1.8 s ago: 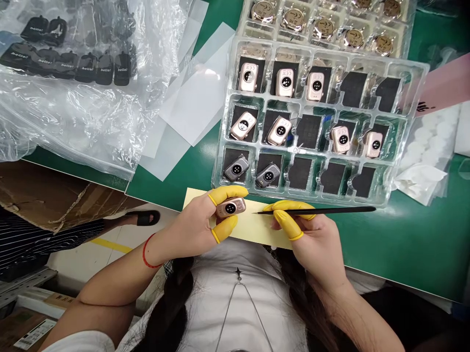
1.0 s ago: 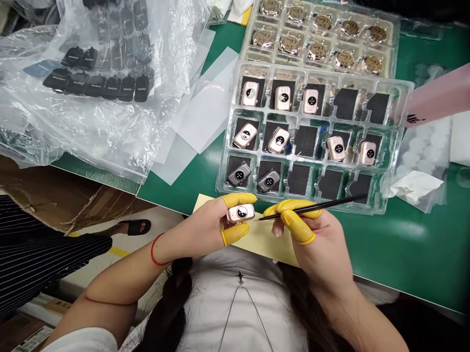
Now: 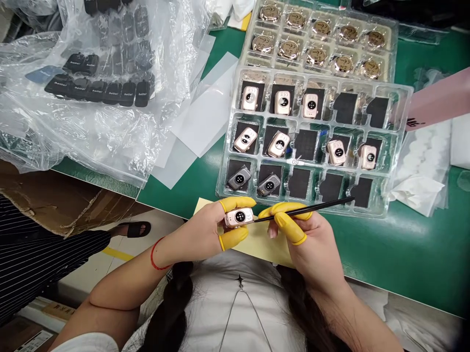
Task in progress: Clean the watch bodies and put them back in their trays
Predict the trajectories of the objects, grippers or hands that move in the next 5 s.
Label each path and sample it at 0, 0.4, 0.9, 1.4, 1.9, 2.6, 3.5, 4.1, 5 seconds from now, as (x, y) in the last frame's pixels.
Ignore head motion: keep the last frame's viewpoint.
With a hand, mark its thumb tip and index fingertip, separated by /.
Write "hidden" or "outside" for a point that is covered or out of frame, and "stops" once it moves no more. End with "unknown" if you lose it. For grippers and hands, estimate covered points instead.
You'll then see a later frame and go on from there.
black tweezers: (304, 210) (303, 211) (379, 248) (374, 239) (366, 241) (365, 245) (321, 232) (319, 228) (318, 226)
rose gold watch body: (239, 217) (238, 217) (286, 164) hidden hidden (310, 148) stops
rose gold watch body: (336, 152) (336, 152) (336, 152) (336, 152) (363, 145) (252, 215) (244, 214) stops
left hand: (246, 229)/(256, 207) (246, 226)/(255, 208) (309, 174)/(298, 158) (350, 146)/(335, 147) (394, 144)/(397, 140) (267, 232)/(274, 204) (248, 225)/(258, 203) stops
right hand: (275, 214)/(270, 223) (273, 215)/(269, 218) (336, 237)/(322, 241) (341, 237)/(320, 232) (336, 237)/(315, 238) (318, 236)/(316, 250) (279, 228)/(272, 228) (278, 226)/(277, 241) (279, 225)/(278, 244)

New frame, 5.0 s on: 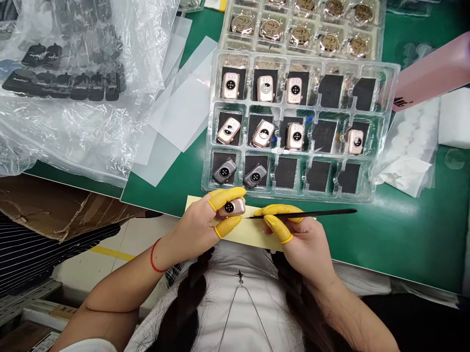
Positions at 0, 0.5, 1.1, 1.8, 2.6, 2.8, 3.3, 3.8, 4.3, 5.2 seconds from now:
black tweezers: (303, 214) (303, 215) (306, 212) (362, 217) (318, 209) (316, 209) (316, 210) (316, 210) (378, 223) (358, 237)
rose gold watch body: (232, 206) (231, 206) (231, 206) (235, 204) (243, 210) (243, 209) (243, 209) (243, 208) (237, 208) hidden
left hand: (235, 217)/(243, 193) (236, 216)/(237, 197) (236, 216)/(239, 197) (256, 223)/(248, 194) (255, 226)/(259, 201) (256, 227)/(259, 199) (259, 229)/(258, 196) (259, 230)/(257, 196) (250, 222)/(250, 197) (363, 130)/(357, 140)
right hand: (264, 216)/(265, 235) (263, 216)/(264, 230) (270, 215)/(270, 231) (344, 212)/(312, 211) (283, 211)/(278, 213) (282, 211)/(278, 213) (282, 210)/(277, 214) (280, 211)/(276, 213) (332, 217)/(323, 214) (329, 237)/(317, 228)

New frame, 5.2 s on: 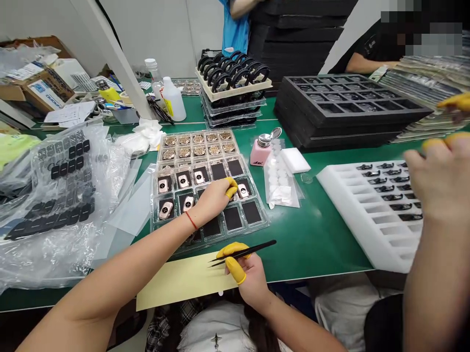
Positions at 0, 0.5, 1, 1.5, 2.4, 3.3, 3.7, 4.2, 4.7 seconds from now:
black tweezers: (244, 252) (241, 252) (240, 245) (221, 251) (213, 248) (212, 249) (213, 248) (205, 246) (203, 246)
rose gold watch body: (243, 191) (234, 192) (220, 193) (170, 276) (173, 273) (172, 273) (174, 272) (172, 270) (177, 275)
left hand: (233, 189)/(236, 193) (247, 192)/(244, 191) (223, 198)/(224, 192) (174, 282)/(181, 259) (174, 280)/(181, 254) (173, 280)/(181, 253) (174, 281)/(178, 259) (174, 293)/(184, 255) (178, 297)/(191, 260)
right hand: (224, 260)/(223, 257) (220, 263)/(223, 259) (220, 252)/(221, 250) (198, 264)/(198, 267) (191, 261)/(202, 271) (190, 261)/(200, 268) (194, 259)/(199, 266) (192, 259)/(190, 260) (186, 260)/(189, 271)

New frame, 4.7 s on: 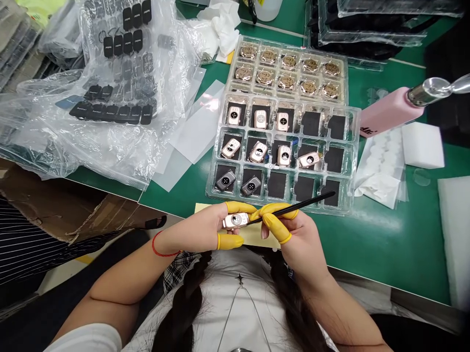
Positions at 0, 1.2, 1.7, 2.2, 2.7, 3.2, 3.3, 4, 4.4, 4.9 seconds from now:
black tweezers: (292, 208) (292, 210) (290, 210) (345, 225) (348, 235) (346, 229) (343, 229) (316, 222) (307, 217) (307, 218)
rose gold watch body: (236, 220) (235, 223) (235, 225) (241, 208) (290, 185) (334, 165) stops
rose gold watch body: (283, 121) (283, 121) (283, 121) (283, 121) (283, 121) (282, 139) (282, 142) (280, 184) (243, 218) (243, 216)
left hand: (242, 243)/(258, 214) (244, 242)/(263, 215) (247, 238)/(267, 215) (256, 215)/(263, 200) (365, 151)/(368, 158) (309, 120)/(302, 117) (294, 120)/(285, 112) (292, 194)/(299, 176) (244, 224)/(253, 214) (244, 222)/(253, 212)
right hand: (262, 214)/(263, 226) (261, 216)/(263, 233) (260, 217)/(261, 232) (315, 223)/(309, 218) (321, 228)/(312, 227) (316, 228)/(311, 224) (314, 227)/(310, 223) (284, 226)/(281, 227) (277, 220)/(273, 221) (276, 220)/(276, 232)

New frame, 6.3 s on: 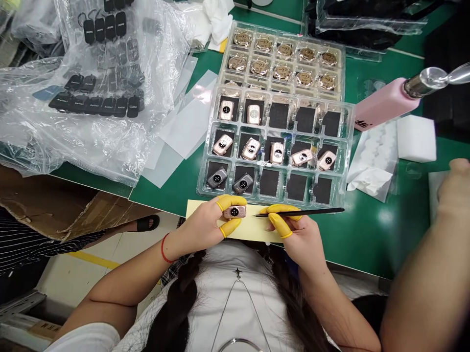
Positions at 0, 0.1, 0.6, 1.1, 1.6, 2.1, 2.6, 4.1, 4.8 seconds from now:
black tweezers: (300, 212) (300, 213) (296, 212) (305, 210) (291, 207) (291, 206) (311, 208) (335, 222) (325, 218)
rose gold watch body: (235, 211) (235, 211) (235, 211) (237, 212) (237, 211) (237, 213) (233, 212) (281, 120) (281, 120)
rose gold watch body: (253, 113) (253, 113) (253, 113) (253, 113) (253, 113) (253, 113) (253, 113) (261, 113) (241, 165)
left hand: (238, 218)/(245, 207) (238, 217)/(246, 206) (238, 218)/(246, 206) (239, 219)/(248, 204) (240, 222)/(249, 204) (241, 223)/(251, 204) (237, 219)/(246, 205) (262, 109)/(267, 110) unknown
right hand: (268, 215)/(264, 215) (268, 215)/(263, 216) (269, 215)/(268, 226) (279, 213)/(277, 217) (265, 209)/(261, 212) (264, 210)/(260, 213) (281, 209)/(277, 209) (303, 218)/(295, 223) (292, 215)/(288, 213)

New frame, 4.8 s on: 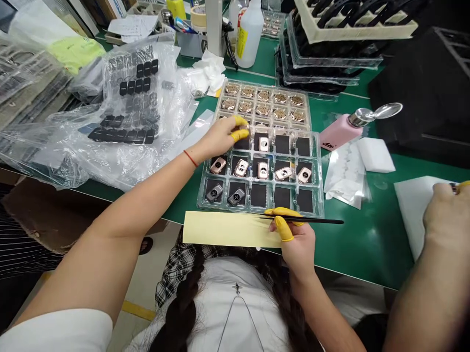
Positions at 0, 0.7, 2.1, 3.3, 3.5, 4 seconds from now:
black tweezers: (301, 219) (273, 219) stops
rose gold watch body: (234, 179) (219, 218) stops
right hand: (275, 217)/(273, 217) (251, 223)/(247, 226) (250, 221)/(251, 233) (250, 221)/(251, 234) (251, 219)/(251, 226) (247, 222)/(250, 232)

